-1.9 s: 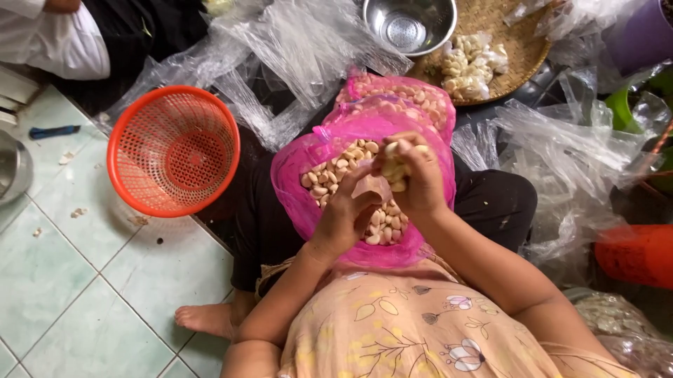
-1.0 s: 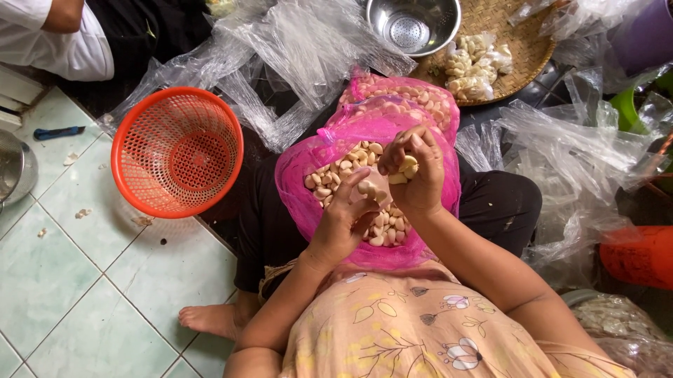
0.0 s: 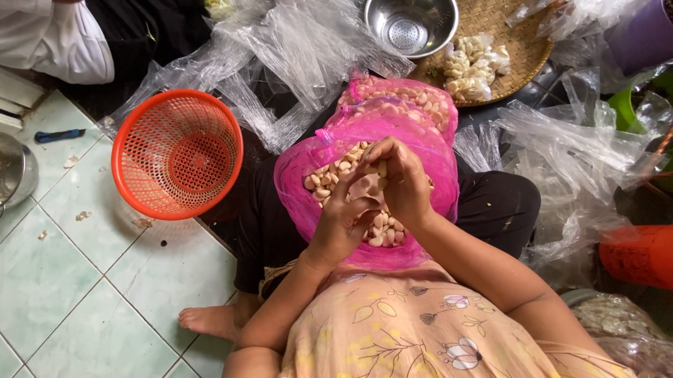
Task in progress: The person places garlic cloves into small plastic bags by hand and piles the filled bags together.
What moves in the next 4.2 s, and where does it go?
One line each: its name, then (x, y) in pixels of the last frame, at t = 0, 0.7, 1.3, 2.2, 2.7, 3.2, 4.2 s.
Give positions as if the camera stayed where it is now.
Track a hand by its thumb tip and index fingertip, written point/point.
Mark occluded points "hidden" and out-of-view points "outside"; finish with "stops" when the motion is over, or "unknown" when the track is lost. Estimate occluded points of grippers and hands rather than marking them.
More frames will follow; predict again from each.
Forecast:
small clear plastic bag: (366, 190) (365, 183) (424, 223) (384, 206) (383, 196) (394, 234) (394, 225)
left hand: (379, 209)/(381, 206) (367, 196)/(361, 172) (379, 249)/(393, 261) (369, 211)/(357, 207) (382, 196)/(381, 208) (383, 229)/(386, 231) (384, 220)/(384, 225)
right hand: (402, 155)/(368, 161) (376, 192)/(389, 191) (496, 189)/(505, 176) (405, 215)/(402, 227) (395, 223)/(392, 220) (398, 219)/(390, 217) (383, 212)/(384, 195)

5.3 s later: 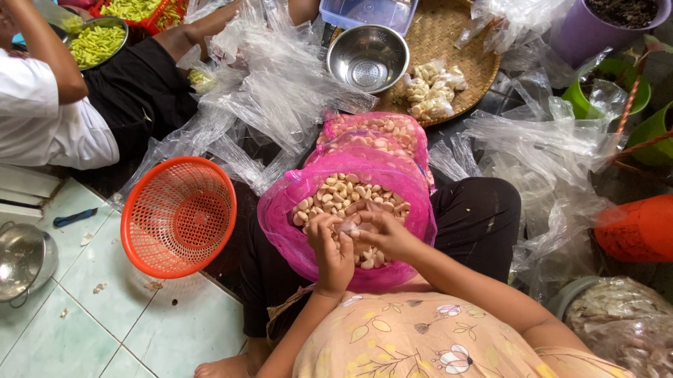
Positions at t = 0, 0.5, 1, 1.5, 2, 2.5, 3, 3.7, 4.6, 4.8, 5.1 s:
small clear plastic bag: (355, 233) (358, 242) (363, 240) (447, 200) (458, 91) stops
small clear plastic bag: hidden hidden hidden hidden (544, 140) (535, 136) (374, 233) (344, 231) (339, 223) (353, 228) (345, 230)
left hand: (341, 231)/(342, 226) (347, 228)/(344, 227) (356, 236)/(358, 236) (339, 226)/(340, 220) (335, 233)/(338, 228) (343, 236)/(347, 233) (356, 210)/(364, 200) (356, 242)/(345, 229) (354, 235)/(350, 237) (378, 252)/(368, 246) (369, 249)/(368, 244)
right hand: (348, 241)/(348, 238) (354, 228)/(350, 219) (355, 223)/(365, 199) (436, 170)/(418, 172) (475, 95)/(483, 96) (578, 140)/(580, 140) (402, 290)/(402, 286) (353, 245)/(356, 241) (366, 233)/(372, 226) (367, 225)/(386, 225) (367, 223)/(368, 214)

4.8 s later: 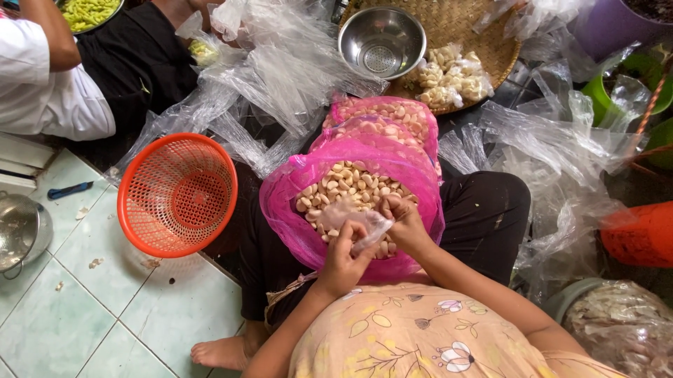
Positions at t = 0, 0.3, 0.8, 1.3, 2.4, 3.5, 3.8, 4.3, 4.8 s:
small clear plastic bag: (353, 222) (345, 223) (351, 215) (365, 226) (370, 238) (323, 225) stops
left hand: (378, 248)/(367, 241) (369, 244)/(368, 239) (357, 235)/(357, 234) (387, 251)/(380, 251) (365, 258)/(373, 248) (324, 241)/(326, 239) (327, 240)/(324, 239) (327, 240)/(328, 237) (328, 242)/(328, 234)
right hand: (367, 219)/(387, 220) (368, 217)/(369, 208) (364, 231)/(366, 219) (372, 213)/(373, 207) (378, 234)/(373, 233) (322, 204)/(335, 193) (330, 202)/(335, 187) (326, 206)/(340, 188) (333, 207)/(337, 188)

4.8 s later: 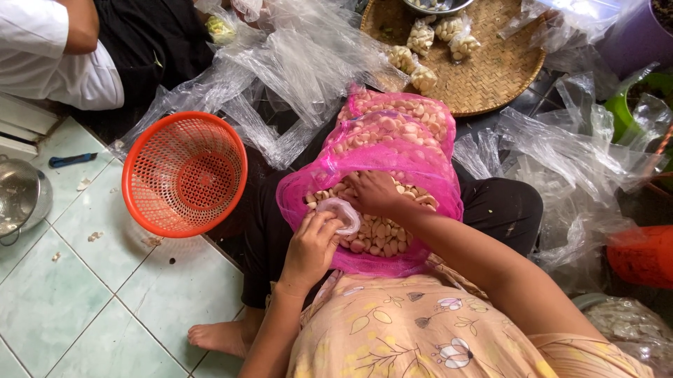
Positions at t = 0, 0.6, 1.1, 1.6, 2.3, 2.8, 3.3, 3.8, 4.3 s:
small clear plastic bag: (340, 216) (339, 213) (341, 218) (370, 225) (367, 218) (364, 210) (361, 214) (348, 206) (328, 202)
handful of garlic cloves: hidden hidden (389, 201) (388, 201) (369, 214) (365, 211) (364, 216) hidden hidden
left hand: (341, 235)/(342, 227) (343, 233)/(340, 229) (353, 237)/(346, 232) (374, 242)/(366, 236) (378, 243)/(373, 236) (378, 234)/(371, 232) (373, 239)/(369, 233) (348, 219)/(347, 222) (335, 218)/(327, 220)
right hand: (344, 200)/(349, 181) (348, 200)/(351, 187) (381, 172)/(390, 190) (397, 181)/(375, 180) (392, 190)/(366, 189) (368, 213)/(366, 189) (370, 220)/(371, 200) (371, 196)/(371, 189) (378, 218)/(373, 205)

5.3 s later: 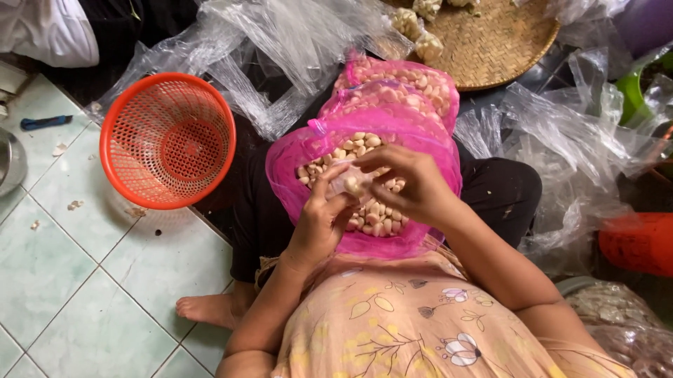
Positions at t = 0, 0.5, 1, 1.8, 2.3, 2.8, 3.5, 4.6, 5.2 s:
small clear plastic bag: (350, 185) (347, 175) (360, 174) (358, 179) (343, 178) (344, 177) (348, 177) (360, 192) (361, 194)
pink mesh sack of garlic: (368, 156) (388, 154) (387, 153) (374, 154) stops
handful of garlic cloves: hidden hidden hidden hidden hidden hidden hidden (378, 167) (394, 154)
left hand: (362, 200)/(359, 201) (357, 195)/(351, 196) (365, 194)/(360, 193) (361, 197)/(360, 197) (350, 198)/(347, 200) (351, 196)/(346, 198) (356, 199)/(349, 198) (373, 210)/(372, 211) (374, 213)/(375, 215)
right hand: (364, 190)/(355, 166) (417, 143)/(422, 136) (423, 141)/(415, 133) (377, 153)/(374, 146) (373, 161)/(379, 143) (371, 170)/(380, 149) (389, 148)/(387, 147) (390, 152)/(370, 161) (402, 133)/(378, 157)

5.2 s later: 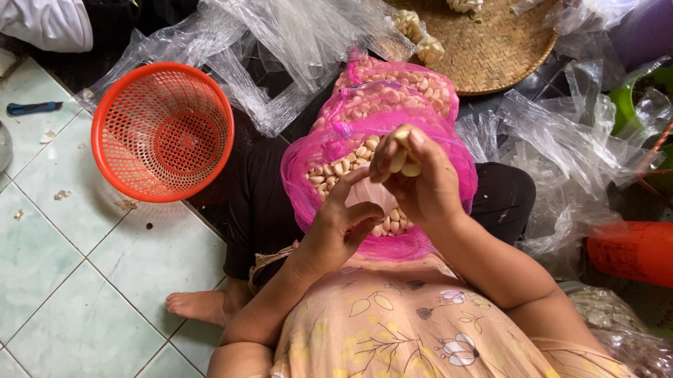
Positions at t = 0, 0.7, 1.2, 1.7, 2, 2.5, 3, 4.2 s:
small clear plastic bag: (368, 195) (366, 198) (362, 195) (343, 186) (342, 174) (342, 172) (344, 170) (353, 183)
handful of garlic cloves: (404, 156) (381, 184) hidden hidden hidden hidden hidden hidden
handful of garlic cloves: hidden hidden hidden hidden hidden hidden (398, 179) (361, 174)
left hand: (380, 214)/(381, 216) (379, 218)/(381, 218) (368, 216)/(372, 218) (348, 204)/(343, 207) (349, 193)/(346, 202) (352, 192)/(348, 193) (352, 193)/(349, 194) (367, 207)/(366, 205)
right hand: (414, 136)/(387, 159) (386, 165)/(366, 181) (373, 185)/(347, 184) (362, 214)/(356, 166) (353, 203)/(364, 171) (365, 193)/(373, 177) (389, 155)/(385, 160) (373, 142)/(360, 152)

